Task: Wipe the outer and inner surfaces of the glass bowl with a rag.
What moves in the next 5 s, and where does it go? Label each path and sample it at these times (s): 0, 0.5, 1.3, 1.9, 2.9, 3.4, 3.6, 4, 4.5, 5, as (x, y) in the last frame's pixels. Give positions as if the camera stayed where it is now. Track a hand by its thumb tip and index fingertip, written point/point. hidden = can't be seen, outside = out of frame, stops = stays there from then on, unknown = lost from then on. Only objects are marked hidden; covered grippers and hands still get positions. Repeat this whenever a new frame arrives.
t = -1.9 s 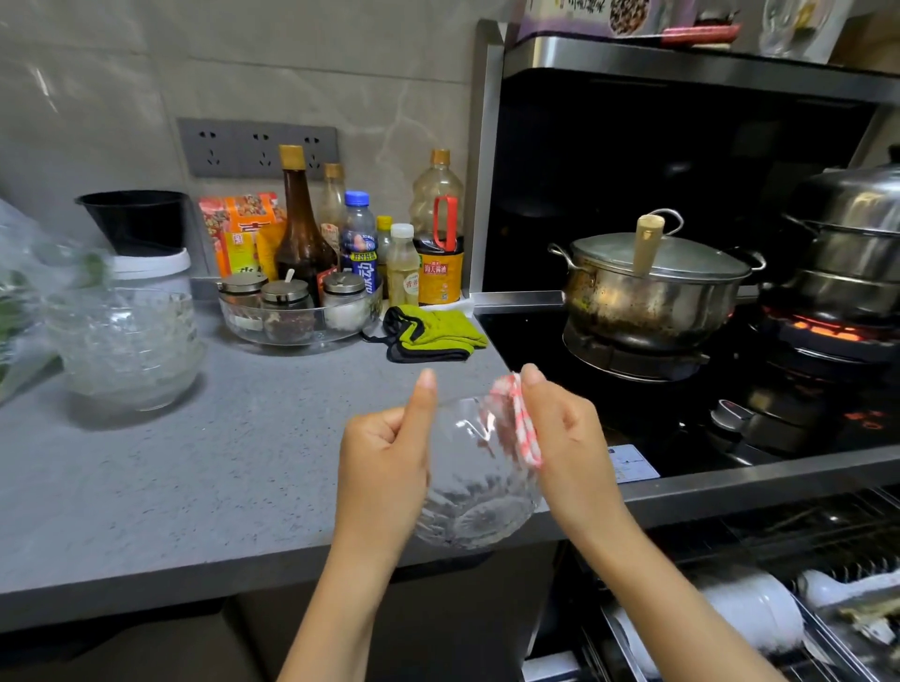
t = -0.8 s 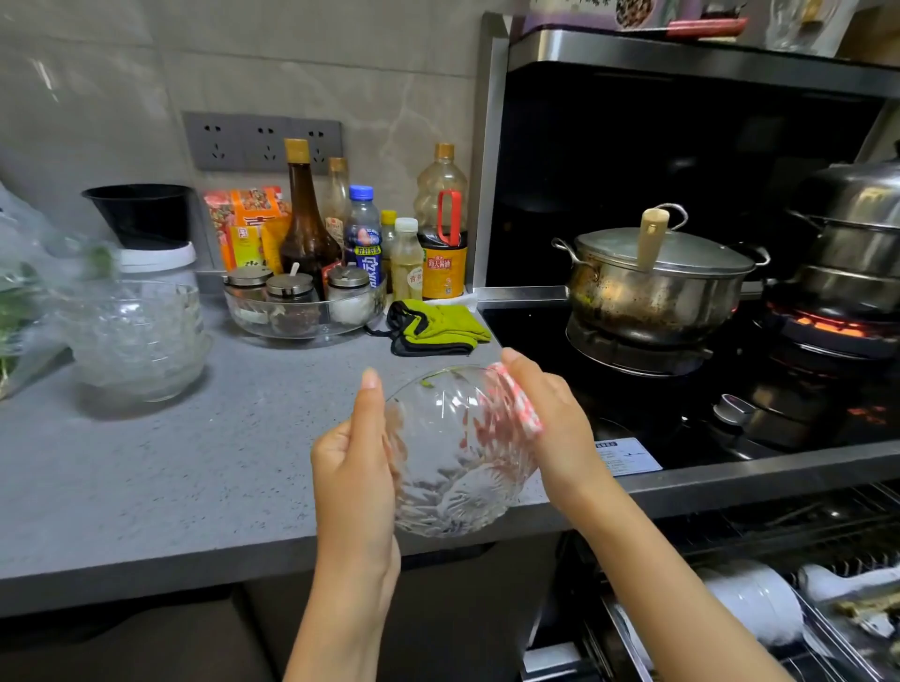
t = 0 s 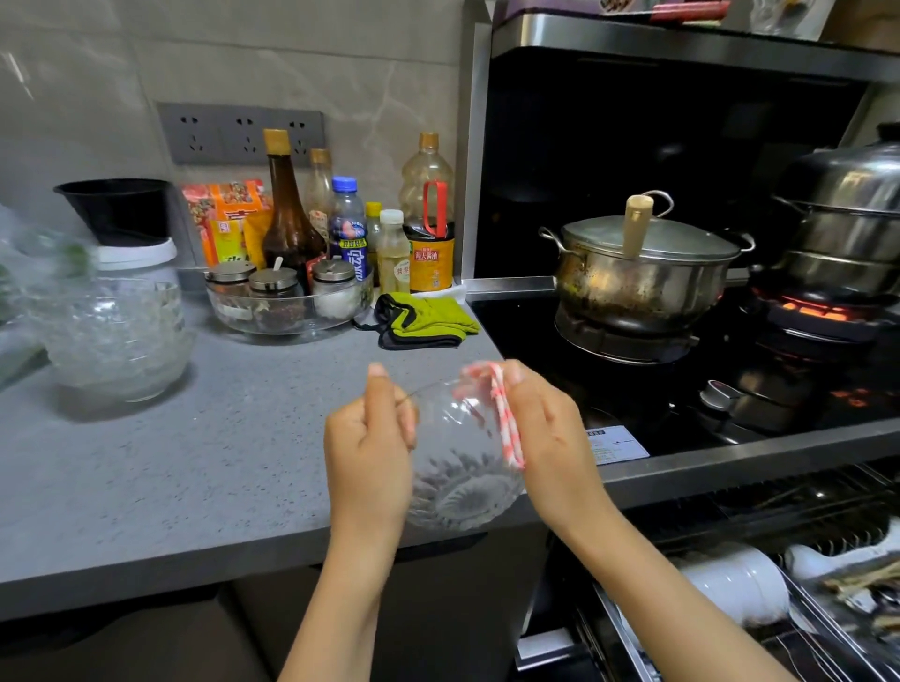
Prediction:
clear cut-glass bowl: (461, 456) (455, 438) (453, 431) (455, 428) (456, 434) (446, 421) (437, 449) (436, 451) (422, 443) (431, 441)
pink and white striped rag: (502, 412) (499, 401) (521, 406) (510, 423) (433, 491) (427, 488) (432, 502) (420, 503) (430, 485) (440, 471)
left hand: (377, 360)/(404, 445) (362, 380)/(407, 450) (353, 382)/(397, 437) (400, 368)/(439, 358) (405, 417)/(418, 386) (415, 424)/(417, 384) (378, 414)/(401, 391) (381, 425)/(403, 406) (372, 406)/(401, 393) (382, 403)/(413, 391)
right hand: (505, 362)/(454, 395) (517, 364)/(468, 337) (521, 361)/(493, 376) (520, 367)/(505, 435) (431, 555)/(417, 487) (430, 535)/(407, 490) (423, 503)/(417, 503) (426, 534)/(410, 509) (436, 499)/(416, 480) (461, 508)/(436, 471)

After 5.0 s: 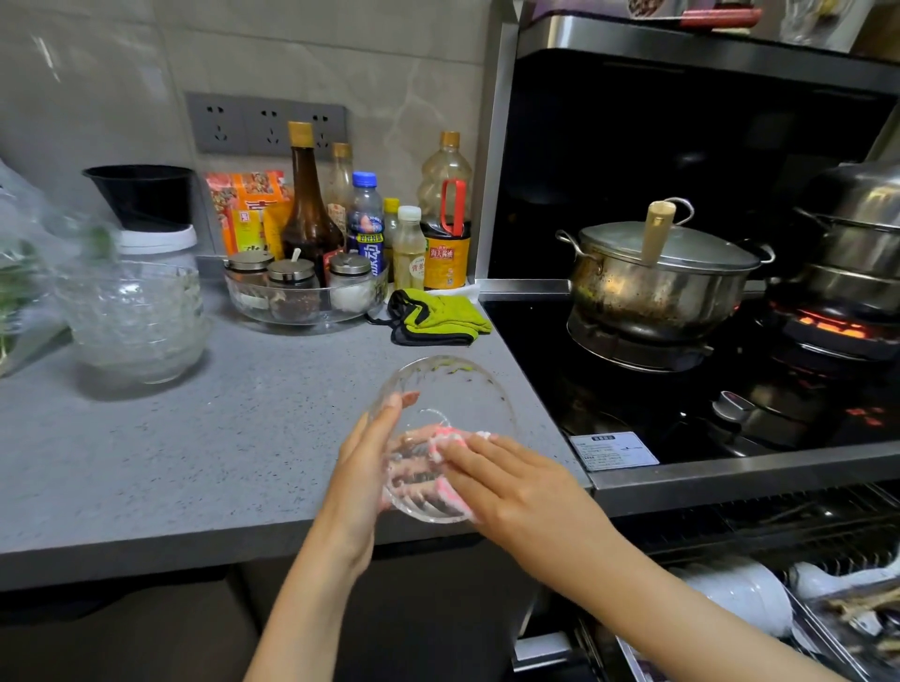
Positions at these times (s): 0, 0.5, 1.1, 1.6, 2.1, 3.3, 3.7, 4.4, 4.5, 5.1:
clear cut-glass bowl: (444, 436) (442, 447) (442, 472) (461, 480) (469, 446) (445, 372) (426, 361) (415, 358) (426, 360) (436, 385)
pink and white striped rag: (450, 467) (447, 486) (466, 492) (469, 507) (439, 493) (512, 385) (515, 390) (445, 389) (438, 380) (460, 341)
left hand: (398, 395)/(428, 385) (396, 401)/(423, 391) (409, 411)/(445, 402) (426, 421)/(457, 421) (416, 399)/(445, 381) (390, 354)/(443, 348) (370, 336)/(408, 336) (394, 342)/(427, 348) (412, 342)/(442, 348) (415, 350)/(451, 351)
right hand: (469, 504)/(446, 467) (466, 489)/(440, 483) (488, 513)/(459, 483) (481, 610)/(458, 515) (455, 575)/(446, 500) (482, 368)/(457, 352) (524, 338)/(473, 351) (443, 416)/(445, 346) (441, 408)/(438, 339) (465, 347)/(448, 294)

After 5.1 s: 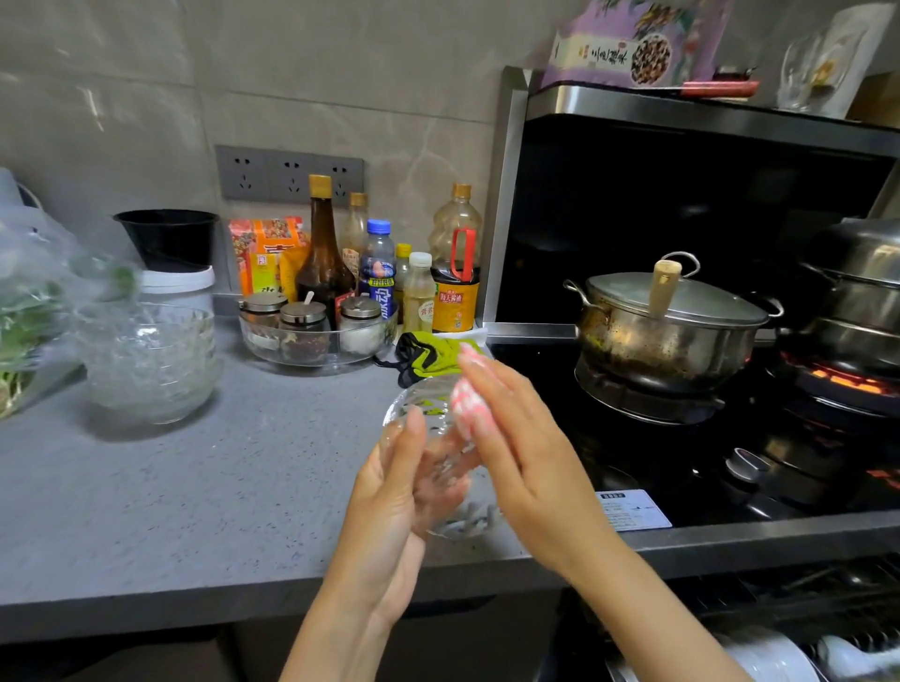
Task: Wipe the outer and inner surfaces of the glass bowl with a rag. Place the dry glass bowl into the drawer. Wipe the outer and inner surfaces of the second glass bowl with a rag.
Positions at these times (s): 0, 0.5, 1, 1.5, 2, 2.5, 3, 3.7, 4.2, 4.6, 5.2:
clear cut-glass bowl: (442, 453) (400, 435) (491, 482) (796, 634) outside outside outside outside outside outside hidden
pink and white striped rag: (467, 399) (516, 435) (553, 503) (553, 503) (553, 503) (553, 503) (553, 503) (553, 503) (550, 499) (537, 487) (413, 463)
left hand: (421, 410)/(457, 408) (355, 404)/(375, 407) (449, 451)/(472, 440) (730, 589)/(745, 600) outside/(655, 678) outside outside (745, 665)/(733, 626) (525, 504)/(528, 488) (506, 484)/(507, 458) (413, 406)/(415, 428)
right hand: (472, 407)/(457, 352) (514, 463)/(510, 402) (591, 469)/(577, 436) (899, 675)/(795, 595) outside outside outside (743, 615)/(722, 601) (567, 529)/(559, 501) (545, 484)/(542, 485) (417, 458)/(412, 451)

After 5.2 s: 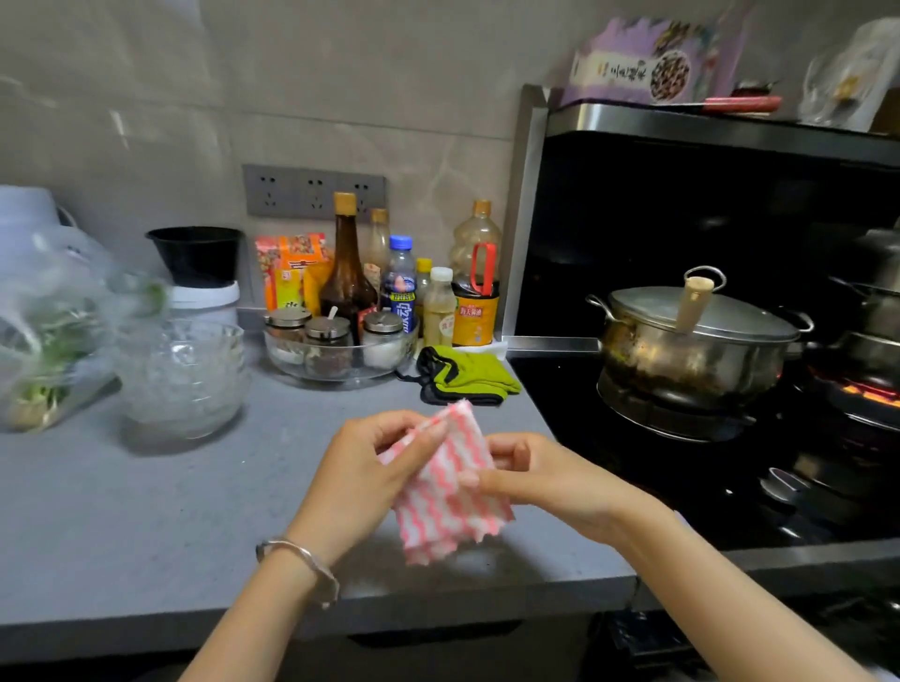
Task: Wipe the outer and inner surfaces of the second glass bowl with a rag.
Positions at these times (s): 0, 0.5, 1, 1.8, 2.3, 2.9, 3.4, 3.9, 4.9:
pink and white striped rag: (446, 482) (373, 469) (348, 464) (385, 461) (460, 397) (554, 414) (554, 453) (573, 449) (513, 507)
clear cut-glass bowl: (180, 360) (180, 360) (197, 365) (192, 358) (344, 329) (527, 452) (539, 491) (520, 495) (495, 519)
left hand: (447, 425)/(450, 448) (335, 375)/(339, 369) (197, 359)/(183, 359) (202, 338)/(164, 352) (334, 298)/(301, 331) (475, 378)/(506, 443) (492, 413)/(533, 478) (466, 421)/(497, 499) (475, 436)/(528, 506)
right hand: (451, 478)/(445, 470) (345, 475)/(333, 461) (318, 468)/(311, 464) (359, 468)/(353, 464) (462, 355)/(435, 362) (564, 382)/(532, 357) (572, 419)/(531, 388) (561, 404)/(525, 434) (529, 468)/(490, 426)

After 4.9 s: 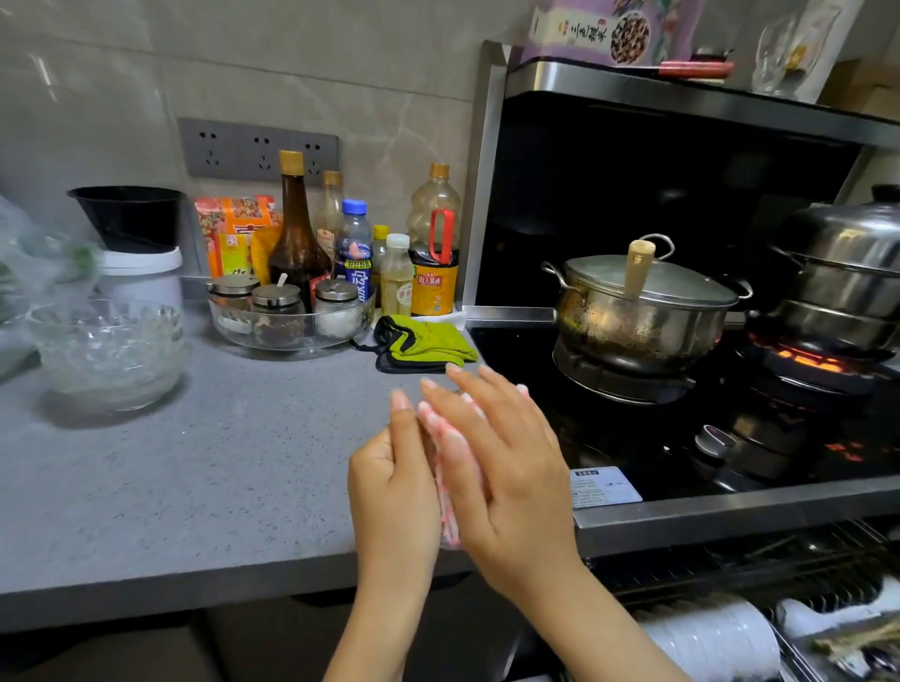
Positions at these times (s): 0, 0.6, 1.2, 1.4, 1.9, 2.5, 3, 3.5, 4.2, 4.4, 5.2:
pink and white striped rag: (450, 464) (490, 417) (505, 440) (500, 427) (497, 419) (538, 439) (520, 443) (469, 460) (509, 431) (522, 446) (460, 464)
clear cut-glass bowl: (439, 478) (453, 476) (470, 491) (461, 487) (449, 465) (464, 472) (476, 491) (449, 488) (449, 472) (449, 479) (437, 480)
left hand: (407, 393)/(461, 461) (387, 398)/(398, 485) (439, 385)/(441, 476) (426, 383)/(401, 481) (380, 390)/(392, 483) (388, 388)/(406, 476) (455, 381)/(475, 462) (420, 398)/(443, 491) (381, 389)/(391, 487) (383, 388)/(399, 462) (401, 400)/(417, 487)
right hand: (457, 422)/(425, 384) (473, 374)/(447, 407) (478, 377)/(517, 446) (488, 369)/(481, 454) (507, 380)/(459, 360) (506, 384)/(490, 406) (497, 381)/(538, 449) (464, 427)/(442, 385) (483, 384)/(452, 410) (488, 390)/(465, 422) (464, 429)/(434, 389)

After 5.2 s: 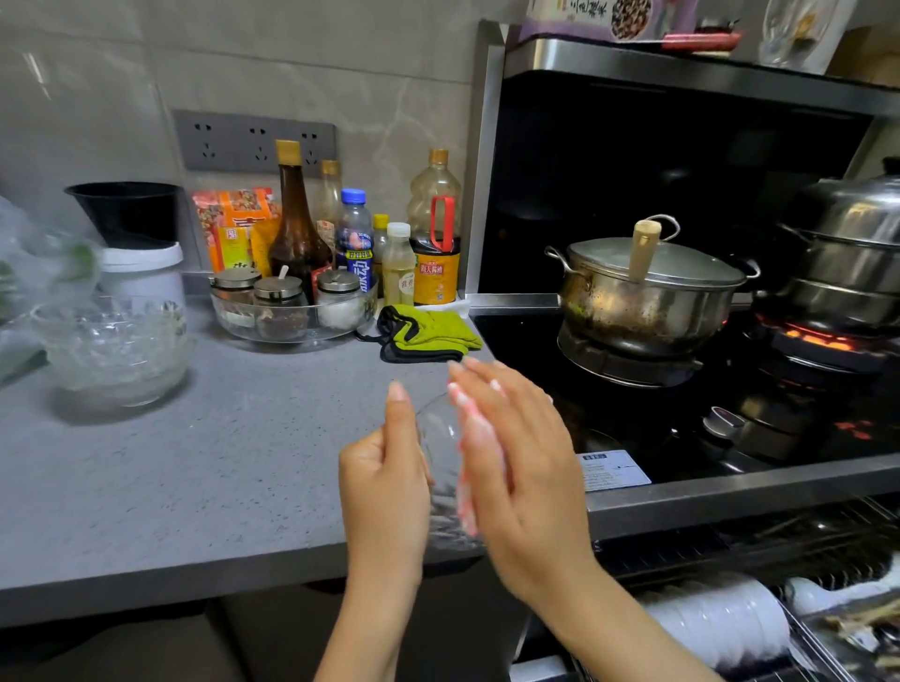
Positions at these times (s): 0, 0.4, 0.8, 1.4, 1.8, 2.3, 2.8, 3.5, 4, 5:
pink and white striped rag: (468, 450) (492, 429) (516, 414) (523, 446) (517, 424) (505, 410) (529, 417) (501, 488) (460, 494) (415, 507)
clear cut-glass bowl: (446, 467) (455, 456) (469, 463) (477, 482) (462, 460) (459, 454) (459, 434) (456, 447) (457, 459) (423, 452)
left hand: (408, 387)/(426, 474) (399, 385)/(419, 470) (397, 388)/(410, 481) (454, 377)/(451, 456) (406, 372)/(407, 462) (388, 385)/(398, 472) (378, 380)/(430, 401) (431, 395)/(462, 402) (430, 439)/(447, 438) (362, 413)/(395, 398)
right hand: (472, 414)/(440, 376) (502, 391)/(462, 354) (505, 373)/(469, 386) (499, 377)/(537, 463) (523, 382)/(470, 372) (514, 375)/(467, 354) (518, 378)/(497, 363) (492, 425)/(499, 511) (438, 455)/(423, 432) (417, 519)/(397, 505)

